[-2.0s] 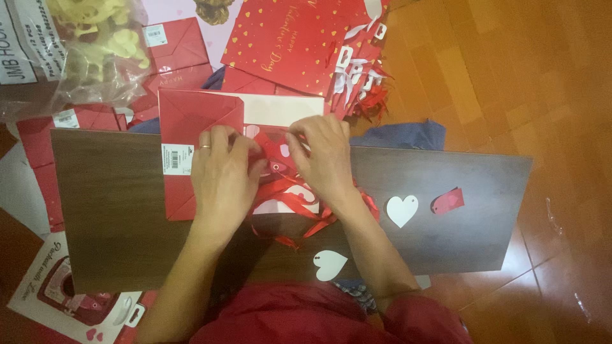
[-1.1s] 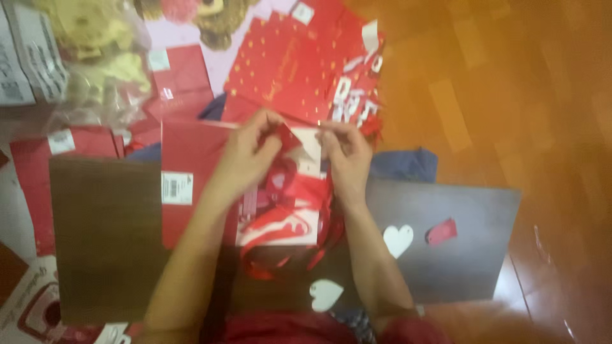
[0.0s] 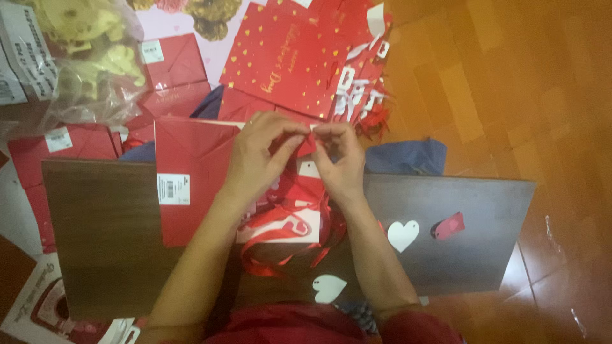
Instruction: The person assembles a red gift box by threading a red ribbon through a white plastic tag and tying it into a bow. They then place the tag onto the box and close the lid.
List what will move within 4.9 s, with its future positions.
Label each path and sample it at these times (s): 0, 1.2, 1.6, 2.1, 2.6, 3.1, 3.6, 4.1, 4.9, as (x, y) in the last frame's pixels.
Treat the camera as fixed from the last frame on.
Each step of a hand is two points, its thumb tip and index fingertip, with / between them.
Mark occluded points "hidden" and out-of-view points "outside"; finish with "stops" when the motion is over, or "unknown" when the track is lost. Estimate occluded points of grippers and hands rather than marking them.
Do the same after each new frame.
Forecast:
heart tag, white with red face: (403, 235) (403, 235) (403, 235) (403, 235) (396, 213) (355, 144) (306, 139) (297, 140) (301, 158)
red tags with pink hearts: (298, 158) (307, 182) (312, 187) (316, 189) (315, 190) (301, 194) (293, 179) stops
left hand: (300, 139)/(302, 128) (314, 156)/(315, 152) (315, 155)/(314, 151) (315, 155)/(315, 152) (315, 157)/(315, 154) (304, 147)/(319, 126) (285, 129)/(295, 115) (290, 124)/(288, 109) (291, 127)/(292, 125)
right hand: (315, 143)/(321, 132) (338, 221)/(340, 212) (382, 256)/(393, 229) (488, 141)/(468, 113) (388, 220)/(420, 194) (372, 138)/(379, 122) (316, 121)/(324, 115) (313, 124)/(319, 117) (307, 136)/(307, 119)

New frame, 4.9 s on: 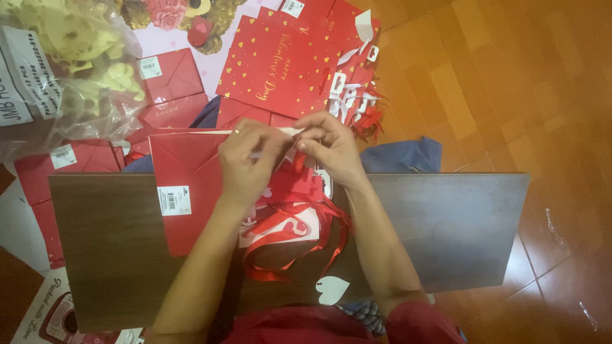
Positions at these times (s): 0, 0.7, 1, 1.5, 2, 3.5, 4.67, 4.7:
heart tag, white with red face: (295, 164) (300, 181) (312, 163) (320, 168) (317, 169) (317, 170) (312, 162) (310, 161)
heart tag, white with red face: (332, 290) (332, 290) (332, 290) hidden hidden hidden (279, 115) (280, 115)
left hand: (284, 136)/(285, 133) (294, 140)/(283, 137) (321, 211)/(319, 202) (343, 293)/(344, 284) (341, 301)/(341, 292) (345, 303)/(345, 286) (257, 99)/(253, 76) (257, 100)/(253, 78)
right hand: (301, 144)/(301, 128) (303, 157)/(297, 151) (314, 132)/(304, 137) (314, 130)/(300, 135) (314, 131)/(300, 132) (313, 129)/(299, 133) (300, 131)/(297, 129) (297, 134)/(296, 133)

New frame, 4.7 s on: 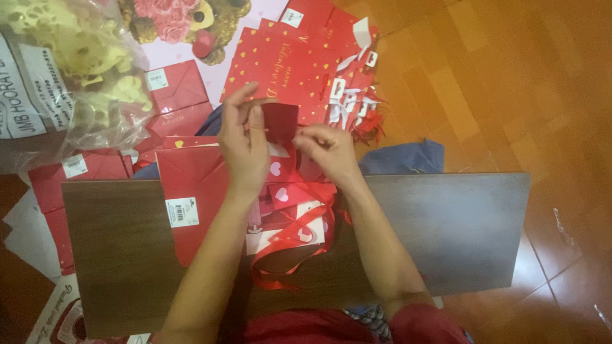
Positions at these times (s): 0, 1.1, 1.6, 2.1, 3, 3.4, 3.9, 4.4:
heart tag, white with red face: (311, 167) (309, 164) (307, 166) (304, 173) (307, 182) (307, 191) (305, 206) hidden
heart tag, white with red face: (279, 122) (280, 131) (283, 132) (284, 138) (268, 161) hidden hidden hidden
red tags with pink hearts: (288, 182) (288, 182) (288, 182) (288, 182) (288, 182) (285, 202) (288, 202) (330, 201)
left hand: (257, 108)/(253, 87) (288, 128)/(291, 114) (292, 132)/(295, 115) (292, 138)/(298, 122) (289, 147)/(291, 146) (296, 162)/(295, 162) (289, 171)/(284, 142) (295, 201)/(299, 187)
right hand: (298, 141)/(297, 139) (316, 126)/(321, 100) (312, 130)/(319, 118) (298, 139)/(305, 117) (305, 148)/(309, 139) (297, 174)/(305, 166) (304, 183)/(298, 178) (374, 159)/(357, 160)

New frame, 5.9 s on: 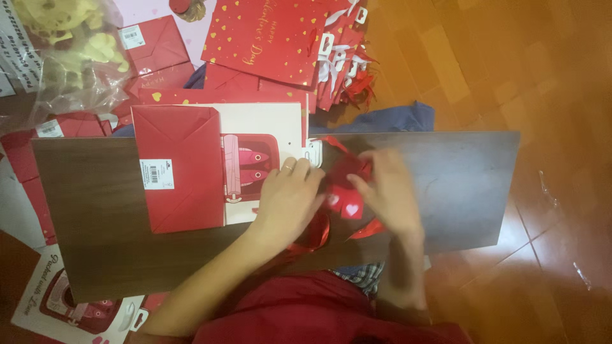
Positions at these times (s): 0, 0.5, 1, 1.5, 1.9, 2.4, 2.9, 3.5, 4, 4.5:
heart tag, white with red face: hidden hidden hidden (303, 131) (300, 147) (300, 155) (296, 144) stops
red tags with pink hearts: (346, 203) (319, 232) (300, 208) hidden hidden hidden hidden hidden hidden (292, 170)
red satin ribbon: (314, 234) (301, 203) (247, 192) (273, 253) stops
left hand: (322, 199)/(320, 171) (314, 183)/(317, 171) (165, 136)/(113, 119) (300, 146)/(296, 130) (292, 138)/(283, 137) (293, 142)/(288, 134) (290, 153)/(282, 115) (294, 154)/(295, 116) (301, 154)/(297, 115) (295, 147)/(295, 127)
right hand: (351, 177)/(363, 158) (329, 191)/(323, 186) (324, 190)/(312, 180) (310, 156)/(324, 99) (305, 142)/(301, 126) (298, 139)/(296, 123) (301, 136)/(300, 128) (302, 136)/(304, 130) (309, 140)/(302, 134) (307, 141)/(304, 129)

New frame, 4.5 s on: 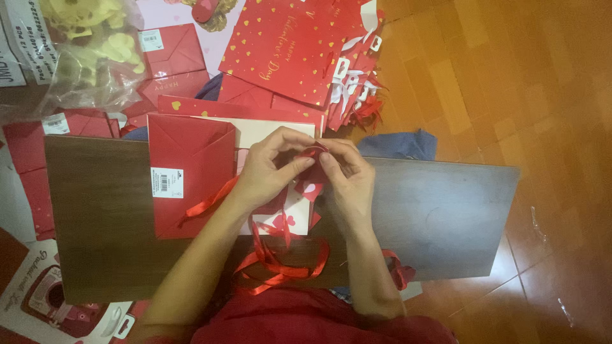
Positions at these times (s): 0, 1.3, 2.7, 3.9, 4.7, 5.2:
red tags with pink hearts: (311, 184) (304, 202) stops
left hand: (310, 160)/(311, 141) (306, 156)/(313, 147) (316, 170)/(322, 156) (293, 153)/(299, 143) (313, 153)/(314, 138) (313, 171)/(311, 140)
right hand: (322, 156)/(319, 144) (321, 164)/(319, 154) (328, 165)/(327, 157) (325, 154)/(329, 133) (338, 155)/(333, 148) (345, 155)/(338, 139)

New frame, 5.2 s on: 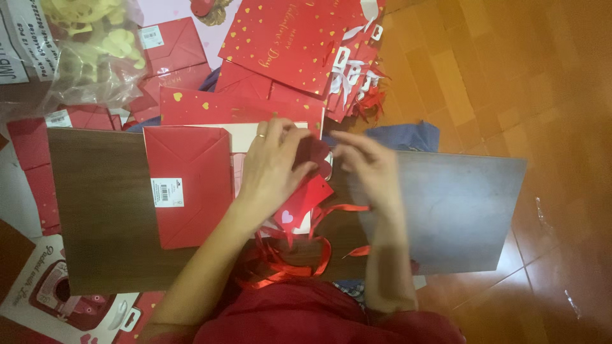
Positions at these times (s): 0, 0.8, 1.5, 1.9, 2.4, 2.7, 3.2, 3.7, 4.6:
heart tag, white with red face: (314, 153) (306, 156) (314, 154) (308, 150) (304, 146) (305, 149) (305, 149) (305, 146) (304, 143)
red satin ribbon: (287, 265) (287, 265) (287, 265) (287, 265) (288, 262) (306, 244) (313, 243) (317, 242) (318, 240)
left hand: (311, 167)/(308, 136) (303, 150)/(305, 135) (302, 148)/(306, 135) (310, 152)/(306, 131) (299, 147)/(303, 128) (297, 149)/(303, 130) (297, 147)/(303, 130) (304, 148)/(296, 121) (307, 150)/(300, 121)
right hand: (344, 150)/(336, 134) (319, 153)/(317, 140) (492, 182)/(482, 198) (329, 214)/(330, 205) (325, 250)/(330, 237) (341, 171)/(347, 152) (340, 126)/(342, 112) (352, 123)/(358, 95) (334, 128)/(335, 121)

